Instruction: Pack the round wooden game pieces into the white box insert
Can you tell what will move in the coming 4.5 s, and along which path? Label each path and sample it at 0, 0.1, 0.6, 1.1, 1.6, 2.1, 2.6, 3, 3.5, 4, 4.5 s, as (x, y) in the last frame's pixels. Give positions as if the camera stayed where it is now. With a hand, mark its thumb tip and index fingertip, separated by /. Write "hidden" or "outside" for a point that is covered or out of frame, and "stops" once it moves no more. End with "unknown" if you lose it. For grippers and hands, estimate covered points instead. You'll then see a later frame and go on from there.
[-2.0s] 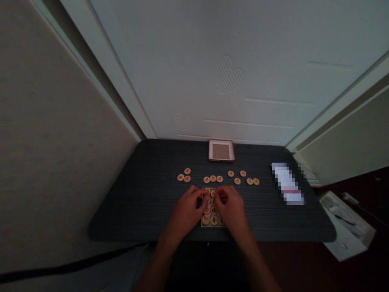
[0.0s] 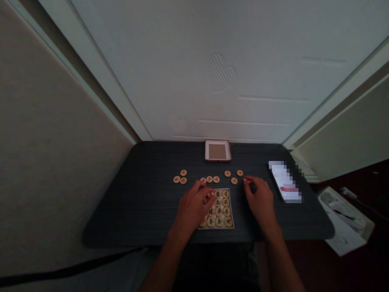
round wooden game piece: (240, 173) (240, 173) (240, 173) (241, 172) (224, 197) (224, 201) (229, 200) (227, 198) (220, 195) stops
left hand: (213, 197)/(214, 194) (213, 197)/(214, 193) (210, 197)/(213, 195) (211, 195)/(215, 193) (222, 196)/(222, 193) (222, 203)/(226, 199) (211, 202)/(213, 199) (197, 196)/(199, 194) (198, 199)/(201, 196) stops
right hand: (246, 182)/(245, 180) (246, 181)/(244, 178) (241, 173)/(239, 173) (241, 175)/(240, 171) (226, 204)/(221, 194) (224, 207)/(220, 198) (229, 201)/(228, 200) (228, 197)/(223, 193) (221, 196)/(219, 194) (220, 194)/(219, 194) (220, 199)/(217, 196)

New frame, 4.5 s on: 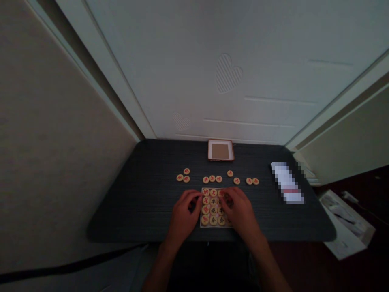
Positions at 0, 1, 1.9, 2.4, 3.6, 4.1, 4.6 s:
round wooden game piece: (249, 181) (249, 180) (245, 191) (218, 208) (243, 200) (235, 194) (234, 195)
left hand: (201, 198)/(204, 197) (201, 198)/(204, 196) (200, 198)/(202, 198) (224, 210)/(226, 208) (196, 202)/(199, 200) (200, 204)/(203, 201) (200, 204)/(203, 202)
right hand: (223, 198)/(219, 194) (249, 190)/(245, 183) (244, 194)/(246, 188) (223, 217)/(217, 207) (242, 202)/(241, 198) (235, 197)/(232, 191) (233, 199)/(233, 191)

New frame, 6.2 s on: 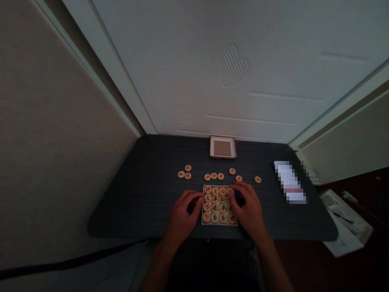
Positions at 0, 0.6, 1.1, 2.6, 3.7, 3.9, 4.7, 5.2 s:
round wooden game piece: (181, 174) (181, 174) (181, 174) (177, 175) (188, 179) (190, 177) (220, 208) (215, 199)
left hand: (202, 200)/(205, 197) (216, 194)/(219, 188) (216, 193)/(218, 187) (180, 178)/(178, 171) (189, 178)/(187, 174) (190, 178)/(189, 172) (226, 213)/(227, 212) (211, 193)/(213, 193)
right hand: (231, 194)/(230, 188) (225, 195)/(225, 186) (226, 195)/(226, 187) (246, 197)/(243, 195) (246, 197)/(243, 196) (245, 197)/(243, 196) (246, 197)/(242, 196) (238, 207)/(234, 203)

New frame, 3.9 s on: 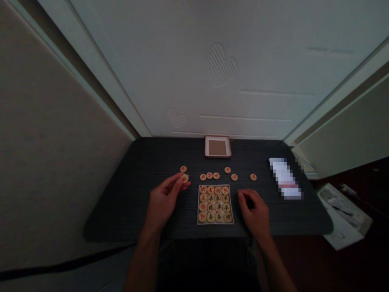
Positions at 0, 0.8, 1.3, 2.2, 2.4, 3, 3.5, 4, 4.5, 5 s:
round wooden game piece: (184, 178) (215, 208) (210, 198) stops
round wooden game piece: (183, 177) (183, 177) (183, 177) (183, 177) (183, 177) (182, 175) (183, 178) (196, 186) (217, 199) (217, 200)
left hand: (184, 179)/(184, 174) (221, 212)/(222, 211) (205, 194)/(208, 193) (201, 199)/(201, 200) (200, 197)/(201, 199) (186, 170)/(182, 167) (186, 179)/(182, 178) (199, 187)/(195, 186) (216, 196)/(215, 195) (218, 200)/(216, 199)
right hand: (240, 195)/(238, 194) (241, 195)/(238, 194) (233, 205)/(229, 202) (214, 209)/(210, 200) (214, 209)/(210, 200) (240, 199)/(237, 196) (244, 197)/(241, 195) (243, 198)/(239, 196) (219, 206)/(217, 197) (219, 209)/(216, 199)

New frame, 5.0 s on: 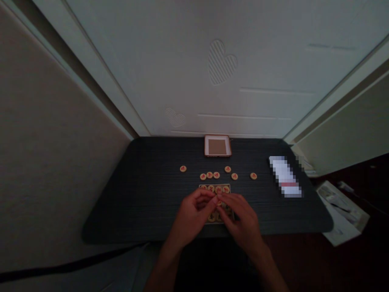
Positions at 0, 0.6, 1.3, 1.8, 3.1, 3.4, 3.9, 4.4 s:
round wooden game piece: (218, 200) (218, 206) (211, 207) stops
round wooden game piece: (183, 169) (183, 169) (183, 169) (183, 169) (185, 170) (190, 173) (197, 177) (195, 176)
left hand: (219, 200)/(217, 199) (202, 200)/(200, 201) (202, 204)/(202, 205) (202, 204)/(202, 205) (187, 171)/(186, 169) (193, 173)/(189, 172) (196, 177)/(195, 175) (195, 177)/(194, 173)
right hand: (220, 209)/(217, 198) (220, 212)/(219, 207) (214, 214)/(211, 211) (215, 213)/(212, 211) (238, 200)/(236, 200) stops

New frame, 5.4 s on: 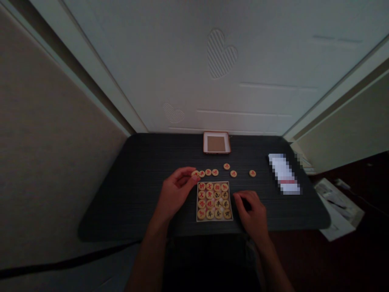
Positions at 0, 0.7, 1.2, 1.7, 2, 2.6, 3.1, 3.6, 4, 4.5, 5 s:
round wooden game piece: (196, 174) (217, 188) (220, 195) (226, 197) (227, 200) (220, 199) (219, 198) (217, 197) (217, 196) (217, 194) hidden
left hand: (198, 177)/(195, 172) (216, 187)/(216, 185) (221, 196)/(225, 191) (208, 192)/(210, 188) (200, 201)/(198, 190) (199, 203)/(197, 191) (198, 202)/(197, 191) (199, 203)/(198, 192) (199, 202)/(198, 191) (202, 198)/(202, 187) (214, 197)/(219, 188)
right hand: (237, 197)/(234, 198) (230, 197)/(227, 191) (223, 203)/(220, 195) (227, 204)/(224, 198) (229, 205)/(227, 201) (220, 206)/(218, 202) (221, 206)/(217, 202) (220, 207)/(215, 202) (220, 202)/(217, 197) (228, 196)/(223, 189) (231, 199)/(226, 191)

